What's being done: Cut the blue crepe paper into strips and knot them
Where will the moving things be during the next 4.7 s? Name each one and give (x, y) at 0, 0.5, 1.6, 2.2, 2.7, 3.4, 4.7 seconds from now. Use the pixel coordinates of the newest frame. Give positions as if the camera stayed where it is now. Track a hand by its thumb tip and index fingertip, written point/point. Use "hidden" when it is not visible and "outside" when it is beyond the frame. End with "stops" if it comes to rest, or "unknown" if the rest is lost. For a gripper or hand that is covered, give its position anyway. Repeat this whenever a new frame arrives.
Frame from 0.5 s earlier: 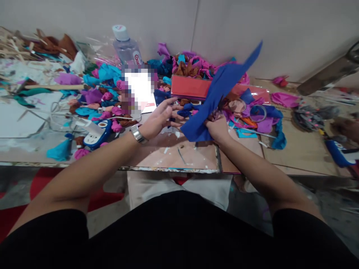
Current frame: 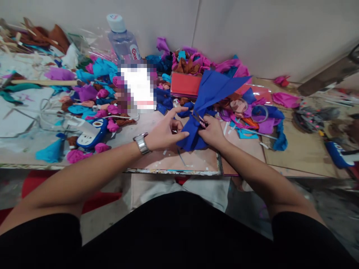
blue crepe paper sheet: (208, 101) (194, 104) (195, 113) (194, 106) (188, 111) (186, 110) (195, 105)
pink thread snips: (201, 121) (223, 111) (210, 133) (202, 119) (202, 119) (214, 115) (237, 105)
left hand: (189, 136)/(189, 110) (170, 110)/(168, 99) (172, 112)/(173, 102) (169, 111)/(173, 109) (166, 109)/(170, 106) (164, 108)/(167, 105) (181, 120)/(178, 105)
right hand: (198, 129)/(202, 129) (204, 111)/(215, 118) (197, 122)/(208, 129) (191, 127)/(202, 126) (191, 125)/(202, 126) (194, 117)/(208, 121) (213, 101)/(224, 111)

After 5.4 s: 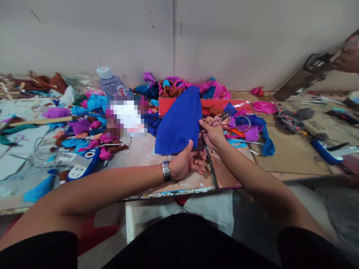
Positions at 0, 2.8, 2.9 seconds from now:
blue crepe paper sheet: (181, 122) (173, 116) (173, 116)
pink thread snips: (220, 120) (184, 154) (184, 154)
right hand: (198, 120)/(210, 125) (183, 156)/(180, 161) (183, 157)/(180, 161)

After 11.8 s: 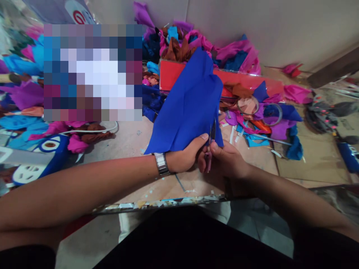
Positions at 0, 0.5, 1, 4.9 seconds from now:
blue crepe paper sheet: hidden (189, 106) (189, 106) (191, 116)
pink thread snips: (211, 145) (212, 143) (213, 143) (222, 136)
right hand: (209, 143)/(203, 152) (211, 140)/(203, 162) (212, 139)/(204, 161) (223, 128)/(216, 145)

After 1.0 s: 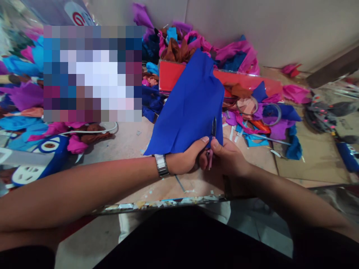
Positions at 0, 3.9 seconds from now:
blue crepe paper sheet: (188, 106) (190, 116)
pink thread snips: (212, 143) (222, 136)
left hand: (208, 134)/(205, 165) (209, 154)/(208, 159)
right hand: (211, 140)/(204, 161) (222, 128)/(215, 145)

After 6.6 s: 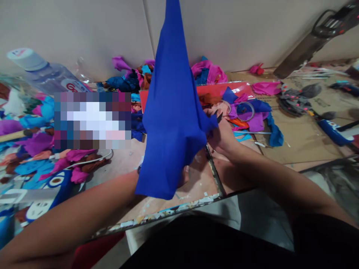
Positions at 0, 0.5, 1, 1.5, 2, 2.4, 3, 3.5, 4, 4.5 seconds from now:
blue crepe paper sheet: (171, 112) (176, 144) (185, 144) (177, 136) (175, 125) (172, 124) (170, 126) (172, 135) (160, 132) (160, 122)
pink thread snips: (217, 120) (213, 126) (225, 111) (229, 107) (224, 107) (214, 113) (201, 129) (201, 167) (201, 173) (202, 150)
right hand: (202, 117)/(206, 115) (198, 133)/(193, 117) (204, 113)/(208, 102) (211, 104)/(211, 100) (211, 109)/(215, 98) (204, 106)/(197, 114) (198, 126)/(190, 127) (200, 166)/(193, 163) (197, 176)/(196, 178) (199, 155)/(196, 146)

